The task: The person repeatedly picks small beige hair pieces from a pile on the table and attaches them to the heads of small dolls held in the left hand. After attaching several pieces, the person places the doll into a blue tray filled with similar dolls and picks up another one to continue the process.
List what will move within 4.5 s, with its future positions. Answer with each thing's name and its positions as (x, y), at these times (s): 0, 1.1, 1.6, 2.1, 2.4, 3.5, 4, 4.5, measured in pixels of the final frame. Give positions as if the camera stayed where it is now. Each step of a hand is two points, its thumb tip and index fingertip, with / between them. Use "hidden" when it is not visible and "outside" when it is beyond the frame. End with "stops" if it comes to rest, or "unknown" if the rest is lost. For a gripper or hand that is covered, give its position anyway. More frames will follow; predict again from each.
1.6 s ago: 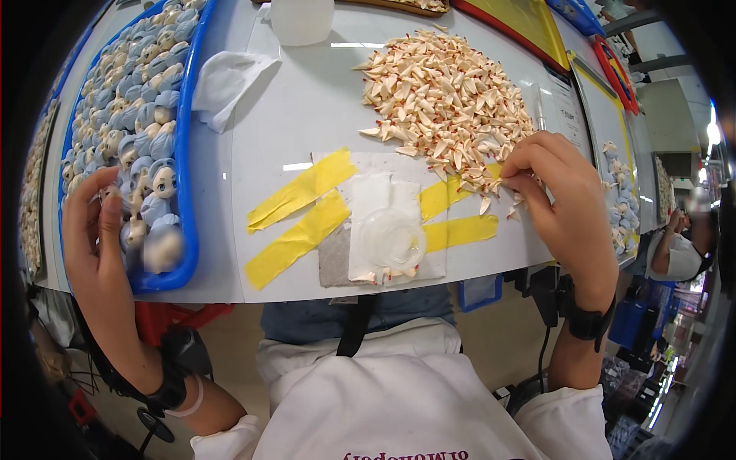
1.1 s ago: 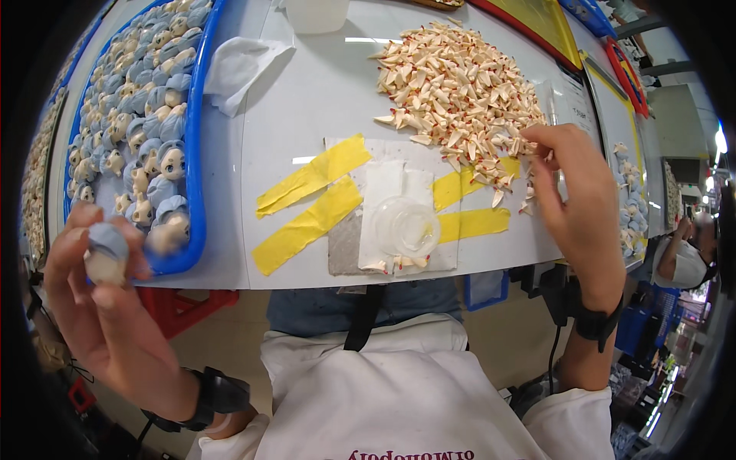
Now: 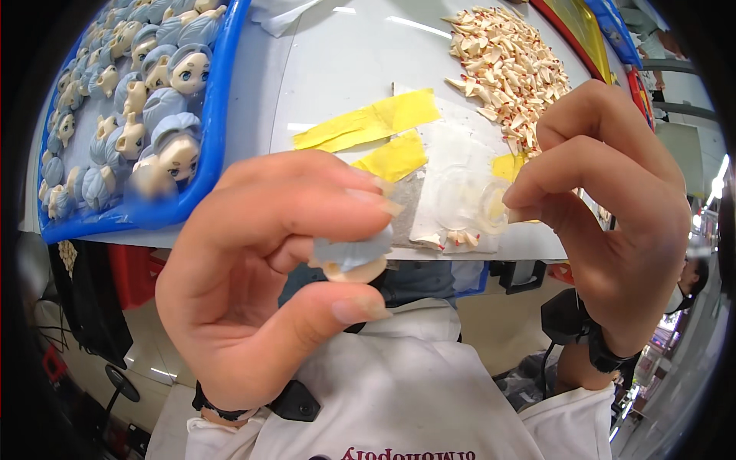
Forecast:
blue-haired doll head: (352, 253) (462, 304) (452, 313) (466, 309) (466, 325) (389, 263) (398, 275) (427, 299)
small pointed beige piece: (506, 212) (538, 326) (549, 324) (506, 335) (494, 329) (409, 302) (421, 307) (456, 317)
left hand: (382, 337)/(335, 206) (484, 383)/(463, 252) (483, 386)/(460, 272) (478, 391)/(422, 228) (476, 407)/(443, 266) (368, 302)/(359, 182) (399, 328)/(356, 208) (433, 366)/(381, 243)
right hand: (533, 206)/(540, 190) (531, 340)/(571, 306) (543, 335)/(574, 302) (505, 343)/(544, 309) (488, 339)/(536, 311) (567, 158)/(571, 145) (604, 227)/(608, 210) (592, 202)/(596, 197)

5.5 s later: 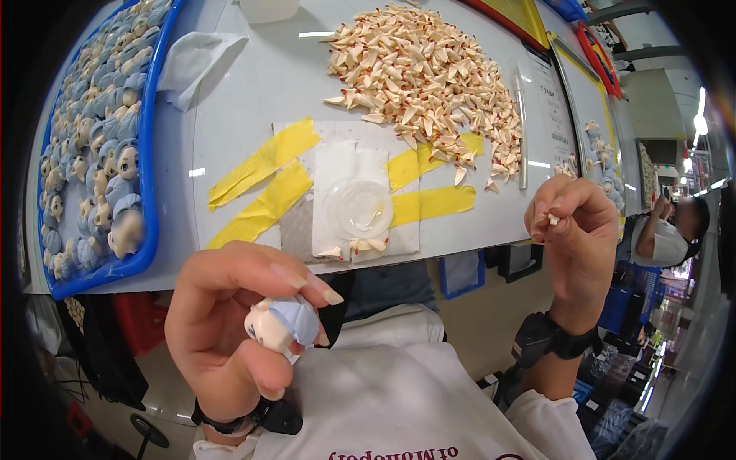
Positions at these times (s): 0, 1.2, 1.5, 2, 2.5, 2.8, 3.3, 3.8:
blue-haired doll head: (282, 324) (287, 305) (270, 298) (291, 301) (295, 305) (322, 333) (338, 330) (599, 169)
small pointed beige piece: hidden hidden hidden hidden (268, 296) (292, 325) hidden hidden
small pointed beige piece: (553, 219) (450, 190) (391, 215) (379, 220) (380, 292) (360, 348) (358, 328) hidden
left hand: (278, 389)/(265, 265) (320, 366)/(279, 282) (318, 369)/(266, 264) (324, 357)/(286, 269) (326, 369)/(291, 263) (344, 379)/(312, 296) (329, 336)/(324, 301) (188, 287)/(135, 228)
right hand: (555, 227)/(556, 207) (458, 194)/(478, 166) (430, 188)/(408, 181) (412, 195)/(396, 184) (389, 265)/(397, 266) (368, 322)/(383, 327) (364, 324)/(397, 289) (601, 170)/(593, 149)

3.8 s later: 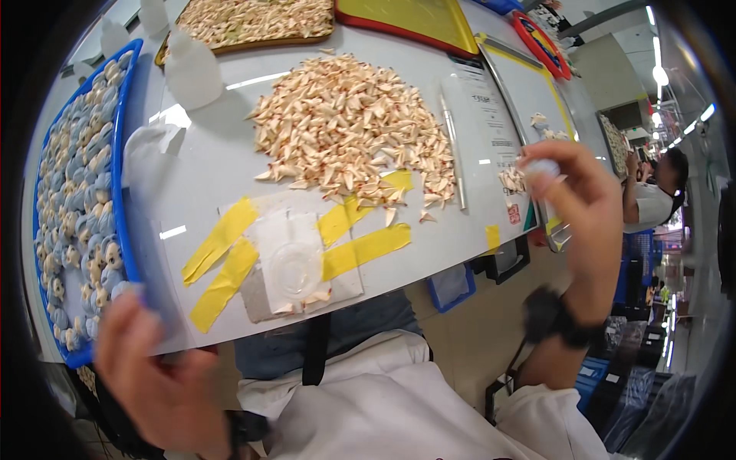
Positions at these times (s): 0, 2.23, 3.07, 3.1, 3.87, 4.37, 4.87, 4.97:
blue-haired doll head: hidden (206, 369) (201, 364) (199, 365) (215, 352) (211, 344) (212, 353) (211, 344)
small pointed beige piece: hidden (453, 206) (326, 266) stops
left hand: (182, 348)/(135, 309) (219, 417)/(184, 340) (185, 393)/(192, 329) (176, 385)/(193, 328) (200, 378)/(207, 299) (216, 369)/(203, 308) (218, 377)/(190, 307) (210, 373)/(196, 303)
right hand: (541, 177)/(533, 156) (455, 208)/(468, 192) (357, 260)/(343, 259) (358, 261)/(343, 261) (358, 264)/(347, 257) stops

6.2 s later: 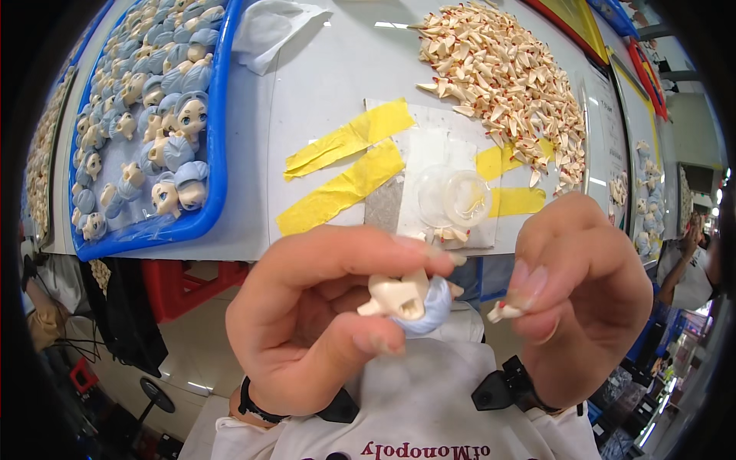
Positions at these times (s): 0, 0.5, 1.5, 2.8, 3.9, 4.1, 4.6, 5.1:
blue-haired doll head: (411, 301) (411, 323) (402, 277) (325, 285) (390, 281) (407, 298) (466, 338) (521, 313)
small pointed beige piece: (504, 312) (441, 325) hidden hidden (355, 271) (369, 286) hidden hidden
small pointed beige piece: hidden hidden hidden (488, 198) (480, 192) (502, 305) (489, 333) hidden
left hand: (391, 375)/(388, 235) (430, 379)/(392, 269) (432, 343)/(367, 233) (362, 364)/(315, 219) (416, 379)/(390, 230) (438, 388)/(404, 248) (433, 333)/(453, 299) (490, 358)/(494, 271)
right hand: (513, 320)/(537, 289) (455, 316)/(476, 312) (612, 218)/(615, 213) (519, 198)/(519, 180) (509, 193)/(518, 178) (496, 287)/(529, 272) (478, 315)/(512, 321) (497, 359)/(526, 227)

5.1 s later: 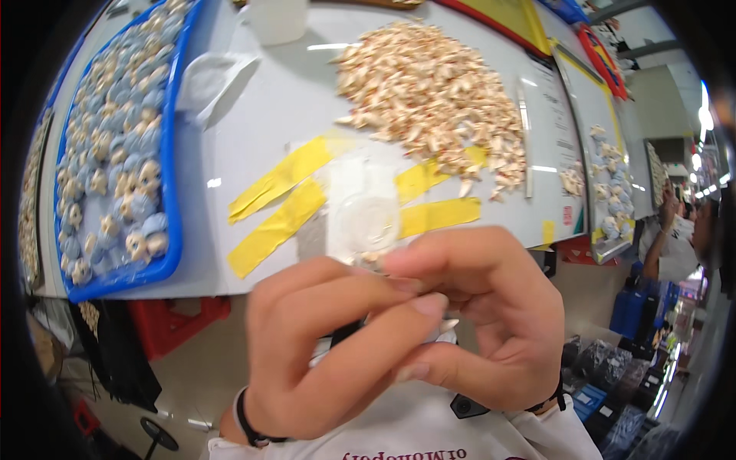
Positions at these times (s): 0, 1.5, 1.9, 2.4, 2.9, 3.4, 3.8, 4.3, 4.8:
blue-haired doll head: hidden (95, 249) (116, 293) (278, 302) (279, 305) (286, 297) (307, 296) (351, 324) (372, 326)
small pointed beige piece: hidden hidden hidden (463, 200) (391, 222) (383, 221) (383, 230) (373, 345) (376, 326)
left hand: (424, 368)/(389, 292) (91, 244)/(87, 217) (126, 333)/(93, 278) (303, 344)/(256, 254) (300, 358)/(280, 269) (305, 329)/(287, 247) (328, 332)/(297, 246) (376, 370)/(340, 283) (392, 347)/(357, 293)
right hand: (421, 369)/(430, 244) (580, 172)/(575, 157) (599, 176)/(598, 168) (483, 200)/(481, 181) (415, 203)/(401, 194) (412, 205)/(403, 192) (419, 211)/(405, 205) (390, 331)/(396, 327) (408, 303)/(382, 317)

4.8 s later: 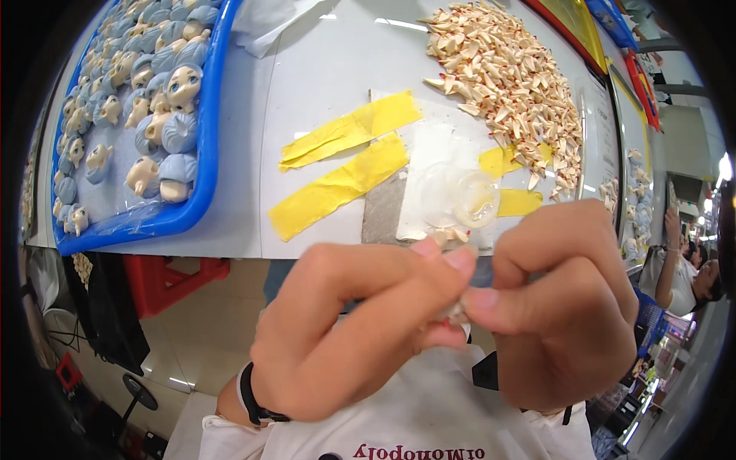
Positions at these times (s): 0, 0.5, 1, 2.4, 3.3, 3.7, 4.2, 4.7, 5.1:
blue-haired doll head: (453, 310) (400, 289) (409, 293) (410, 283) (444, 300) (429, 319) (589, 247) hidden hidden
small pointed beige piece: (460, 310) (370, 300) hidden (438, 267) (410, 302) (399, 315) hidden hidden hidden
small pointed beige piece: hidden hidden hidden (486, 207) (474, 299) (450, 312) hidden hidden hidden
left hand: (464, 335)/(451, 272) (456, 384)/(404, 244) (449, 360)/(385, 266) (445, 363)/(395, 235) (462, 372)/(423, 256) (444, 367)/(416, 275) (379, 316)/(298, 196) (143, 184)/(157, 133) (138, 151)/(131, 130)
right hand: (488, 288)/(484, 301) (550, 159)/(547, 138) (578, 142)/(581, 129) (519, 206)/(527, 196) (472, 302)/(503, 288) (464, 311)/(478, 311) (602, 259)/(611, 211) (636, 215)/(639, 200) (605, 195)/(609, 190)

